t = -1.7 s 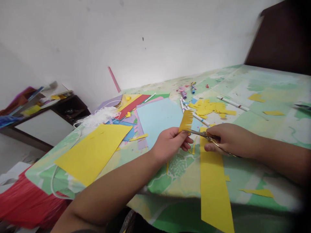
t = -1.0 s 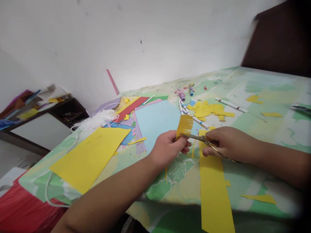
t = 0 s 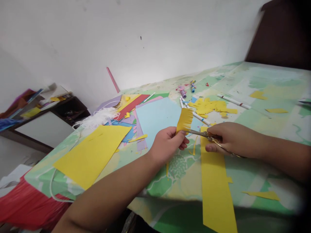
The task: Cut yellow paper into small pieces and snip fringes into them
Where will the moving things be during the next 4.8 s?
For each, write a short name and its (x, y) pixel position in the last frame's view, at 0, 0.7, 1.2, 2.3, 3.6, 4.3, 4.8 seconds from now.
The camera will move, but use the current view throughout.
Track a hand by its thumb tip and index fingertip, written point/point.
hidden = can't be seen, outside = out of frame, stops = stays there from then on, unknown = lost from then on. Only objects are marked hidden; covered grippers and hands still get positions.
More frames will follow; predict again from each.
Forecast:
small fringed yellow paper piece: (185, 120) (189, 122) (189, 122) (190, 121) (187, 120) (186, 119) (193, 124)

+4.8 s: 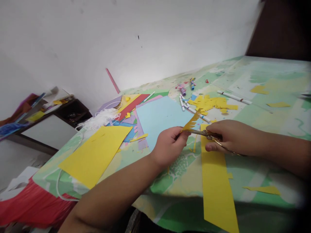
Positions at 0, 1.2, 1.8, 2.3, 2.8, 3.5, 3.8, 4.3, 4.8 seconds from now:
small fringed yellow paper piece: (192, 122) (187, 117) (184, 117) (185, 117) (187, 117) (190, 119) (187, 117) stops

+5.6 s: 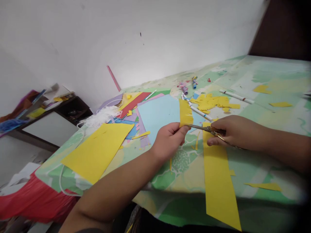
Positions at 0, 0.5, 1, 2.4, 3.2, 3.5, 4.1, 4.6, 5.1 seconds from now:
gold-handled scissors: (208, 129) (211, 128) (222, 107) hidden outside outside outside outside outside
small fringed yellow paper piece: (186, 113) (185, 113) (197, 127) hidden hidden hidden hidden hidden hidden
long yellow paper strip: (218, 175) (218, 175) (218, 175) (217, 157) (166, 170) (164, 180) (169, 173) (140, 207) (151, 225)
left hand: (189, 127)/(188, 135) (186, 126)/(187, 132) (192, 136)/(187, 144) (219, 205)/(225, 184) (154, 221)/(150, 197) (131, 213)/(160, 206) (150, 195)/(152, 193) (99, 229)/(109, 184) outside/(127, 195)
right hand: (204, 142)/(221, 138) (207, 139)/(221, 134) (206, 128)/(210, 125) unknown

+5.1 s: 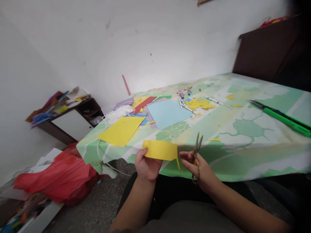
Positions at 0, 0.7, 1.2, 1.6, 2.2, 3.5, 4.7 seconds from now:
gold-handled scissors: (196, 153) (213, 136) (214, 128) (220, 135) (210, 139) (197, 144) hidden
long yellow paper strip: (160, 150) (187, 160) (199, 164) (184, 152) (182, 149) (188, 152) (184, 132)
left hand: (147, 147)/(151, 136) (157, 139)/(162, 137) (200, 144)/(199, 141) (187, 130)/(187, 131) (179, 130)/(174, 129) (186, 129)/(180, 127) (178, 115)/(178, 114)
right hand: (182, 160)/(189, 160) (204, 148)/(211, 146) (207, 142)/(211, 141) (205, 140)/(211, 142) (199, 144)/(197, 148) (184, 145)/(193, 151) unknown

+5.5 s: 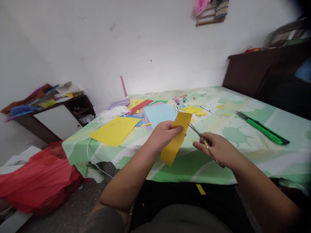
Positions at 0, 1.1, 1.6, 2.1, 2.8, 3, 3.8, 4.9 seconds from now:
gold-handled scissors: (202, 137) (202, 147) (203, 145) (206, 144) (199, 150) (198, 151) (197, 155) (200, 156)
long yellow paper strip: (177, 137) (184, 143) (185, 144) (188, 144) (179, 139) (174, 141) (179, 145) (184, 146)
left hand: (185, 127)/(184, 132) (191, 134)/(188, 141) (193, 138)/(191, 140) (193, 141)/(192, 141) (184, 134)/(183, 138) (181, 135)/(180, 137) (182, 142)/(180, 136) (187, 145)/(185, 136)
right hand: (193, 143)/(204, 147) (194, 153)/(206, 159) (196, 151)/(205, 158) (200, 152)/(207, 158) (195, 159)/(203, 165) (194, 160)/(202, 165) (192, 164)/(203, 171) (195, 165)/(206, 172)

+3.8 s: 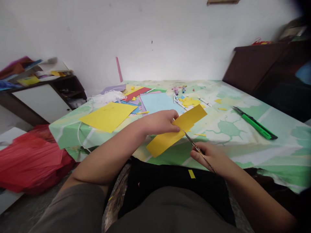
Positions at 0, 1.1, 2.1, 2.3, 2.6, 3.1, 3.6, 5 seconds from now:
gold-handled scissors: (193, 144) (196, 145) (197, 143) (197, 142) (197, 143) (199, 145) (199, 143) (160, 122)
long yellow paper strip: (176, 133) (182, 135) (184, 135) (184, 134) (184, 134) (183, 136) (184, 137) (138, 127)
left hand: (181, 130)/(178, 124) (186, 133)/(184, 125) (189, 130)/(186, 135) (189, 131)/(187, 135) (187, 130)/(181, 134) (188, 130)/(182, 135) (194, 132)/(190, 138) (152, 117)/(153, 118)
right hand: (188, 152)/(197, 159) (190, 154)/(200, 160) (192, 153)/(203, 160) (192, 154)/(203, 160) (192, 153)/(202, 160) (192, 154)/(203, 161) (193, 150)/(203, 159) (154, 127)/(167, 133)

